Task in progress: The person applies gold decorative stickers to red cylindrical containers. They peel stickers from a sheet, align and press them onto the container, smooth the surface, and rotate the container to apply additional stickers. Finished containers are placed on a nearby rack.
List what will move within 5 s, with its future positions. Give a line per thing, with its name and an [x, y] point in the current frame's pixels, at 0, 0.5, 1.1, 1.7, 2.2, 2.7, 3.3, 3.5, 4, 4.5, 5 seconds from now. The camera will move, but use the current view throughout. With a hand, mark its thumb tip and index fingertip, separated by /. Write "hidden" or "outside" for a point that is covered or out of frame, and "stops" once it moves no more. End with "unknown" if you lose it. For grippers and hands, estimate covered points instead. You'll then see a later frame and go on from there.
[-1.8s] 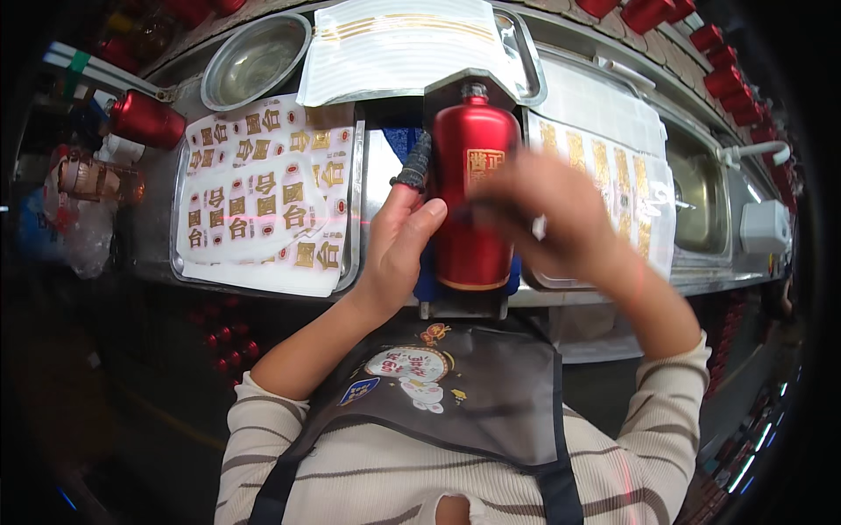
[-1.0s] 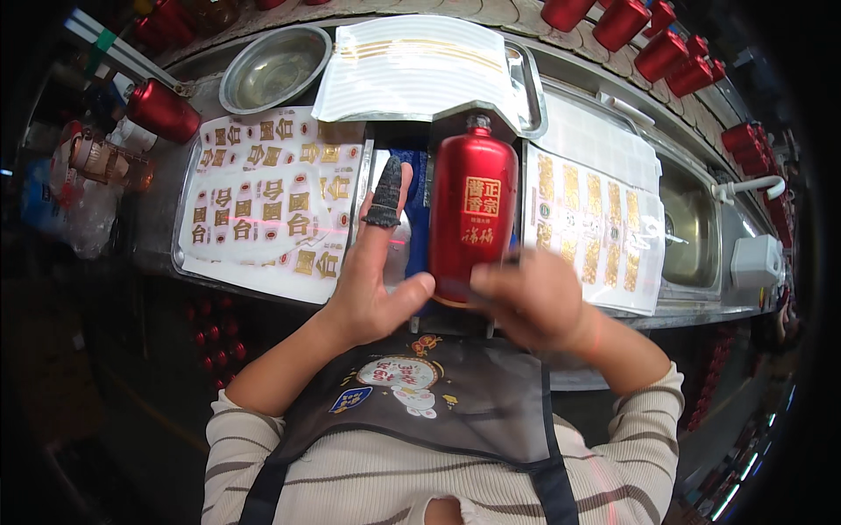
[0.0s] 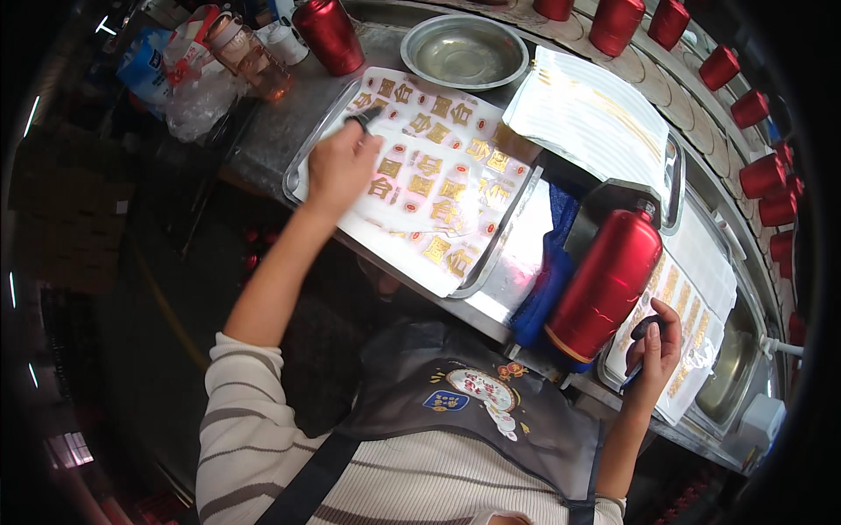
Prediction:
red bottle: [606, 282] [606, 282] [606, 282] [606, 282] [607, 279] [613, 290] [616, 287] [618, 283] [628, 281] stops
dark blue squeegee card: [632, 377] [632, 379] [624, 376] [606, 388] [599, 367] [611, 370] [609, 364] [610, 363] [618, 358] [617, 362] hidden
gold Chinese character sticker: [332, 160] [331, 163] [330, 162] [330, 146] [602, 330] [639, 285] [628, 280] [618, 277] [629, 279] stops
left hand: [378, 142]/[363, 146] [340, 139]/[329, 129] [335, 138]/[324, 124] [321, 123]/[312, 122] [570, 302]/[609, 244] [641, 250]/[645, 229] [639, 244]/[650, 225] [632, 213]/[638, 192] [613, 300]/[605, 249] stops
right hand: [650, 325]/[653, 304] [650, 324]/[653, 305] [641, 322]/[645, 303] [619, 346]/[641, 317] [581, 356]/[624, 299] [628, 314]/[645, 286] [613, 307]/[639, 271] [617, 306]/[642, 268] [613, 305]/[645, 252] [611, 301]/[644, 246] [611, 304]/[650, 240]

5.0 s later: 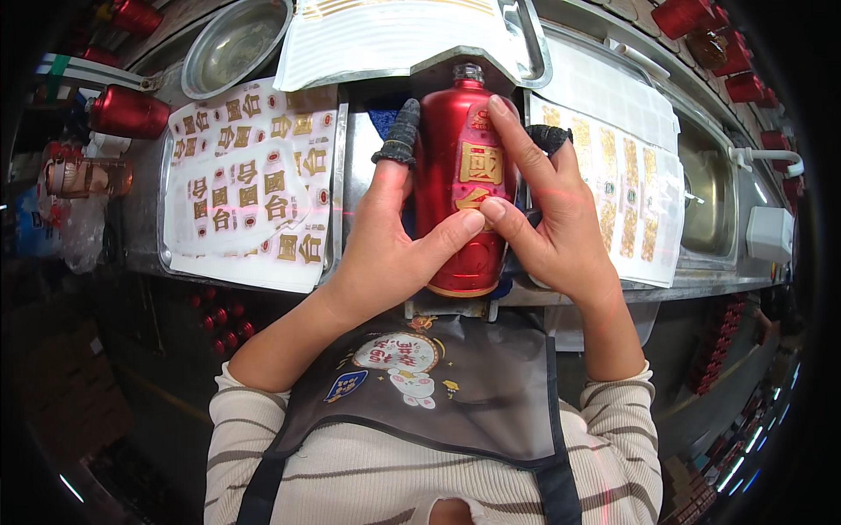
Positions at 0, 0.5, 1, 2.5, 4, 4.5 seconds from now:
dark blue squeegee card: hidden hidden hidden [520, 216] [533, 261] [524, 269]
left hand: [479, 212]/[443, 143] [469, 206]/[434, 134] [475, 212]/[443, 161] [471, 113]/[447, 87] [464, 166]/[429, 122] [468, 193]/[430, 128]
right hand: [485, 209]/[493, 110] [495, 209]/[509, 120] [480, 204]/[483, 116] [491, 130]/[510, 111] [511, 176]/[523, 127] [500, 186]/[521, 131]

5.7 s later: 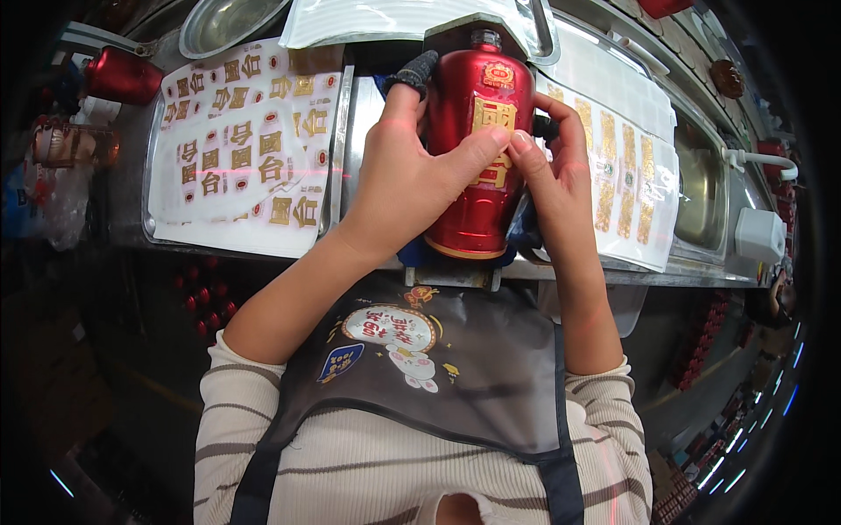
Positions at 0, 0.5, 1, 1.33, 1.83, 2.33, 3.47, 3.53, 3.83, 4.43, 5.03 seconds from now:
dark blue squeegee card: [528, 234] [530, 244] [568, 206] [520, 126] [575, 113] [570, 140] [524, 192] [538, 182] [554, 176] [523, 256] [518, 240]
left hand: [505, 135]/[451, 89] [480, 160]/[438, 132] [481, 181]/[439, 129] [486, 189]/[443, 118] [490, 162]/[468, 121] [478, 131]/[472, 101] [462, 166]/[446, 109] [472, 166]/[450, 111] [467, 172]/[448, 112] [477, 207]/[476, 166] [471, 175]/[471, 138]
right hand: [509, 133]/[530, 98] [511, 161]/[528, 112] [578, 135]/[554, 124] [514, 125]/[522, 96] [573, 97]/[596, 85] [568, 125]/[591, 110] [515, 227]/[531, 211] [538, 170]/[559, 162] [551, 156]/[566, 157] [526, 174]/[532, 176] [515, 159]/[533, 152]

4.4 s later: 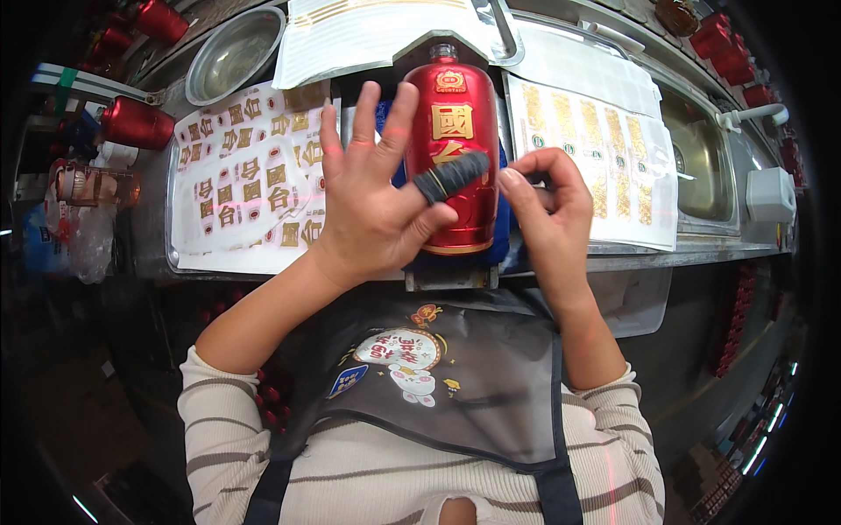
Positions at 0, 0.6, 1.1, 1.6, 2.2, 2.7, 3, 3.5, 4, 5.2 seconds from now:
dark blue squeegee card: [514, 249] [508, 235] [547, 174] [487, 209] [682, 207] [692, 215] [676, 238] [696, 230] [717, 261] [561, 252]
gold dragon band sticker: [641, 171] [641, 171] [641, 171] [641, 171] [641, 171] [641, 171] [651, 163] [661, 170] [565, 193] [460, 208]
left hand: [459, 208]/[456, 172] [450, 179]/[449, 147] [456, 192]/[450, 168] [389, 216]/[379, 171] [398, 173]/[378, 125] [336, 163]/[329, 132] [329, 152]/[328, 122] [337, 166]/[334, 128] [557, 88]/[554, 107] [402, 195]/[391, 183]
right hand: [502, 170]/[511, 172] [490, 158]/[509, 149] [557, 142]/[554, 131] [483, 220]/[491, 191] [683, 158]/[677, 168] [673, 160]/[670, 176] [667, 194]/[689, 180] [680, 186]/[685, 196] [622, 184]/[657, 167] [511, 196]/[519, 199]

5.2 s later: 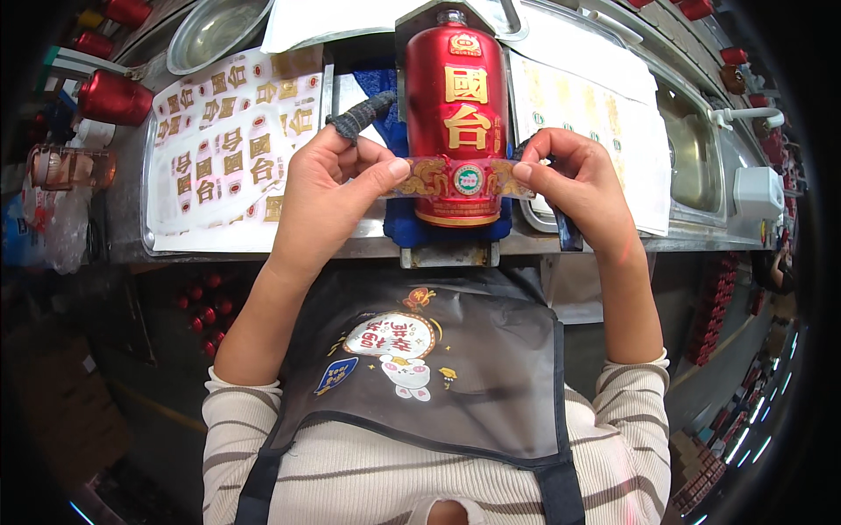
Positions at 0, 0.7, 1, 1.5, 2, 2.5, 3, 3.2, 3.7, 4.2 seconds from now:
dark blue squeegee card: [566, 230] [563, 228] [560, 225] [540, 234] [540, 230] [544, 232] [543, 231] [541, 247] [547, 243] [555, 233]
left hand: [403, 163]/[391, 151] [408, 159]/[393, 153] [412, 158]/[395, 154] [428, 170]/[395, 101] [435, 173]/[404, 102] [455, 167]/[419, 99] [467, 162]/[429, 105] [443, 196]/[412, 115] [419, 183]/[407, 125] [440, 190]/[418, 129]
right hand: [517, 170]/[524, 174] [509, 165]/[519, 168] [506, 166]/[515, 167] [498, 171]/[507, 134] [497, 170]/[507, 134] [492, 163]/[510, 133] [496, 160]/[509, 130] [497, 195]/[508, 136] [510, 182]/[510, 132] [540, 154]/[537, 128]

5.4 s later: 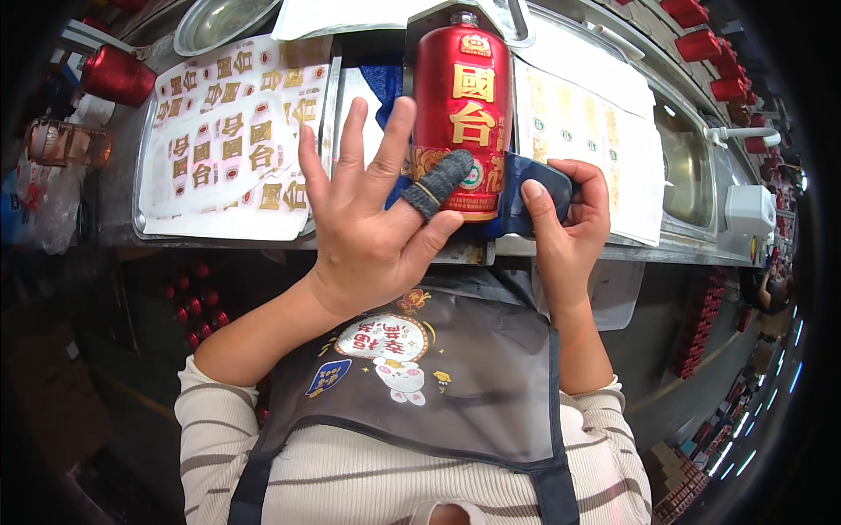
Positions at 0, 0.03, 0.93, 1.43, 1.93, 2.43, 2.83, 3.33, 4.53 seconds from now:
dark blue squeegee card: [532, 194] [532, 193] [528, 200] [500, 217] [532, 221] [508, 235] [545, 194] [535, 198] [480, 243]
gold Chinese character sticker: [473, 92] [473, 92] [470, 93] [435, 73] hidden hidden hidden hidden hidden
gold dragon band sticker: [469, 172] [469, 172] [464, 173] [416, 160] [469, 172] [478, 173] stops
left hand: [456, 217]/[438, 188] [461, 218]/[446, 187] [450, 215]/[440, 119] [452, 229]/[421, 115] [469, 222]/[456, 111] [477, 162]/[444, 108] [474, 165]/[443, 103] [470, 164]/[438, 95] [434, 226]/[470, 118]
right hand: [529, 183]/[552, 164] [529, 183]/[552, 163] [527, 180]/[539, 171] [501, 186]/[505, 179] [540, 186]/[542, 185] [492, 173]/[509, 180] [553, 172]/[557, 160] [519, 199]/[548, 179] [514, 235]/[508, 208]

